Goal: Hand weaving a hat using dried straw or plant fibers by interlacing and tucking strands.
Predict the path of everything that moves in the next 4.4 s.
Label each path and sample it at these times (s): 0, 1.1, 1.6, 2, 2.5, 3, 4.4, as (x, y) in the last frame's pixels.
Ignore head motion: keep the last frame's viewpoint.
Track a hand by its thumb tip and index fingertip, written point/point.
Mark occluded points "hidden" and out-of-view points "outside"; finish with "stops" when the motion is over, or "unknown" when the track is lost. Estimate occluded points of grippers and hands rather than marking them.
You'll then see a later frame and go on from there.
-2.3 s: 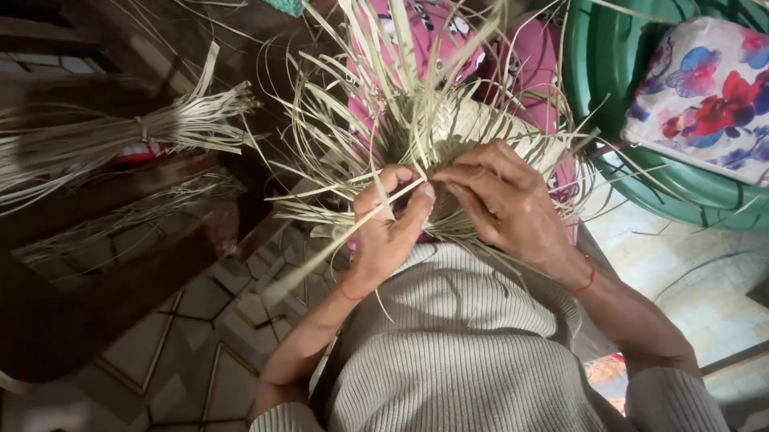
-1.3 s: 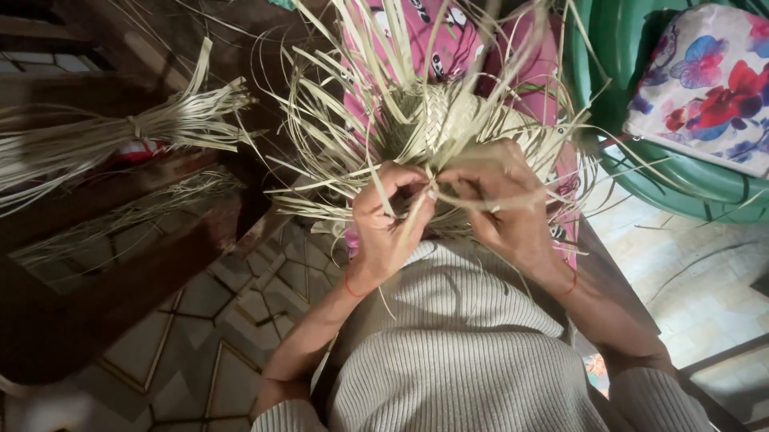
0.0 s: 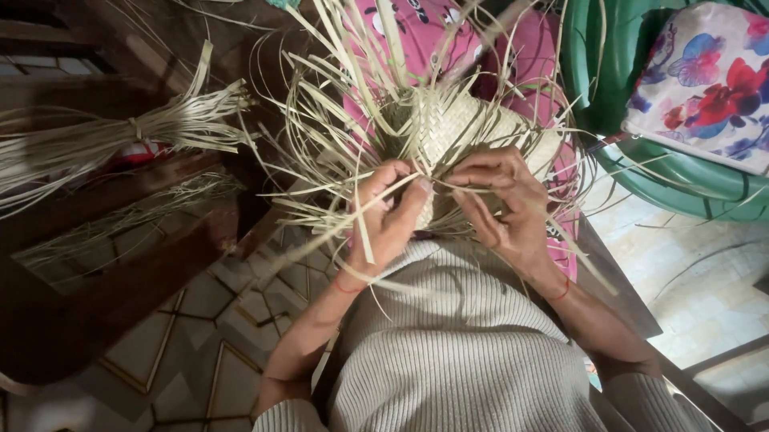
left hand: (426, 187)/(427, 182) (424, 189)/(426, 177) (419, 183)/(424, 186) (427, 196)/(425, 186) (421, 210)/(427, 208) (429, 219)/(431, 216) (417, 221)/(408, 216)
right hand: (457, 189)/(453, 180) (444, 189)/(437, 177) (451, 207)/(447, 196) (461, 177)/(452, 159) (447, 208)/(450, 213) (455, 241)/(449, 240) (448, 238)/(425, 223)

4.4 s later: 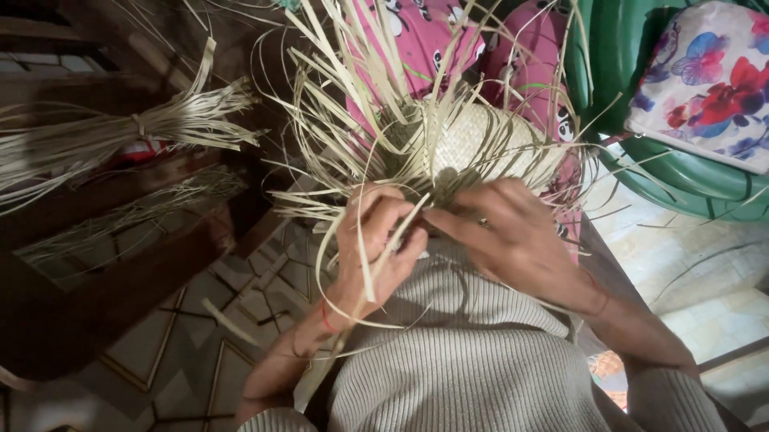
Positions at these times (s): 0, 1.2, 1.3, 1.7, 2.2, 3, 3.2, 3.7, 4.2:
left hand: (420, 218)/(412, 212) (443, 186)/(439, 193) (438, 182)/(437, 185) (434, 184)/(436, 188) (437, 186)/(432, 184) (365, 187)/(406, 181) (441, 192)/(431, 174) (438, 187)/(435, 179) (432, 181)/(434, 183)
right hand: (452, 234)/(429, 219) (512, 146)/(509, 145) (488, 162)/(491, 157) (498, 139)/(495, 139) (560, 112)/(558, 115) (573, 108)/(572, 127) (571, 102)/(567, 122) (592, 81)/(585, 102) (582, 81)/(579, 95)

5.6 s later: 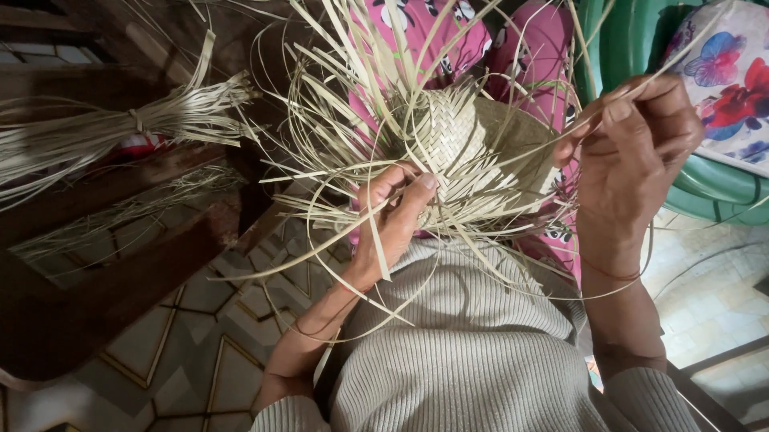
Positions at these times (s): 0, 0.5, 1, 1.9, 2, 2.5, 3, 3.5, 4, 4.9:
left hand: (433, 181)/(434, 185) (440, 186)/(435, 180) (438, 182)/(438, 184) (430, 186)/(433, 186) (432, 186)/(433, 186) (434, 187)/(434, 184) (435, 193)/(436, 179) (434, 193)/(441, 177) (434, 191)/(440, 178) (443, 186)/(452, 167)
right hand: (606, 99)/(618, 103) (589, 105)/(604, 106) (481, 201)/(499, 210) (481, 176)/(482, 159) (482, 183)/(476, 182) (476, 169)/(462, 163) (465, 180)/(461, 183) (455, 180)/(452, 170) (456, 191)/(464, 177) (465, 207)/(465, 200)

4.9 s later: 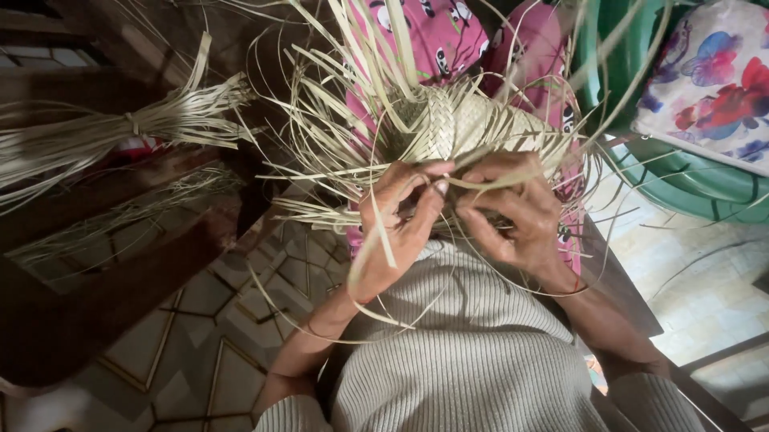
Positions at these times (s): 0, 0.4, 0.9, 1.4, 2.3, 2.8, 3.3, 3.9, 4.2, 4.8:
left hand: (443, 188)/(451, 169) (435, 184)/(437, 176) (431, 186)/(441, 182) (439, 189)/(441, 182) (437, 181)/(435, 180) (438, 184)/(439, 176) (441, 177)/(440, 181) (439, 177)/(439, 170) (448, 181)/(442, 172) (447, 178)/(449, 184)
right hand: (465, 208)/(464, 202) (472, 215)/(467, 214) (476, 206)/(471, 200) (452, 168)/(453, 164) (467, 173)/(461, 158) (462, 167)/(471, 164) (463, 159)/(468, 157) (464, 159)/(465, 151) (467, 159)/(470, 151) (472, 164)/(482, 153)

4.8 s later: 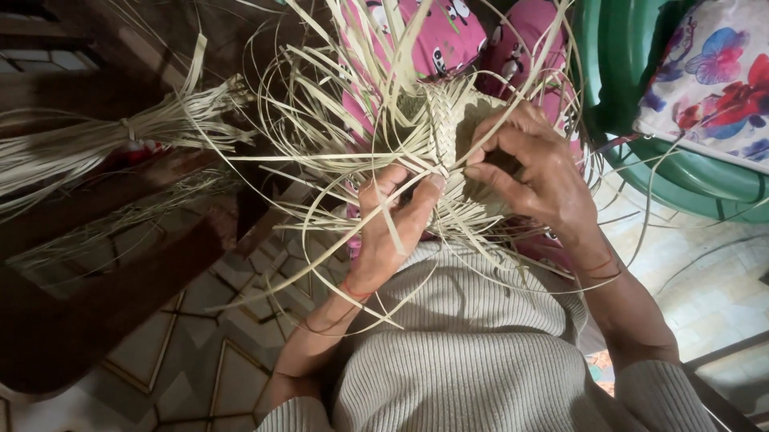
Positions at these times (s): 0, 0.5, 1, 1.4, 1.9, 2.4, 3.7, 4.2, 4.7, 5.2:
partly woven straw hat: (458, 139) (459, 140) (457, 137) (458, 138) (458, 140) (459, 140) (472, 158) (474, 156) (473, 154) (469, 152)
left hand: (444, 183)/(445, 189) (440, 184)/(440, 196) (443, 177)/(446, 181) (438, 178)/(442, 182) (439, 179)/(441, 176) (428, 194)/(434, 197) (422, 217)/(422, 188) (416, 209)/(424, 188) (417, 211)/(420, 188) (425, 209)/(423, 185)
right hand: (469, 168)/(479, 156) (477, 164)/(483, 163) (473, 163)/(483, 157) (470, 160)/(479, 157) (471, 158)/(480, 157) (472, 169)/(474, 160) (426, 286)/(409, 252) (425, 283)/(407, 250) (432, 287)/(415, 258) (524, 286)/(522, 260)

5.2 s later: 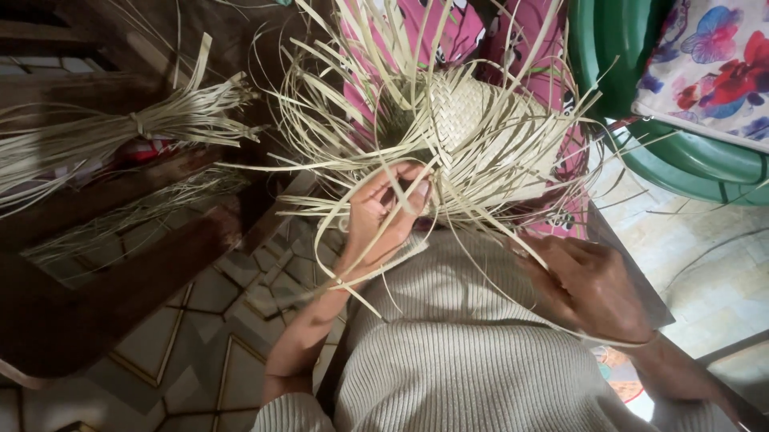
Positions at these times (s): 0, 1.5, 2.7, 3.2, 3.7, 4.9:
partly woven straw hat: (466, 134) (466, 131) (466, 127) (464, 131) (467, 130) (463, 151)
left hand: (424, 193)/(421, 169) (432, 179)/(435, 175) (443, 158)/(447, 161) (405, 139)/(420, 166) (433, 175)/(427, 180) (427, 196)/(432, 193)
right hand: (523, 267)/(521, 241) (471, 173)/(459, 158) (434, 235)/(448, 217) (562, 272)/(565, 242) (741, 215)/(740, 200) (455, 206)/(456, 199)

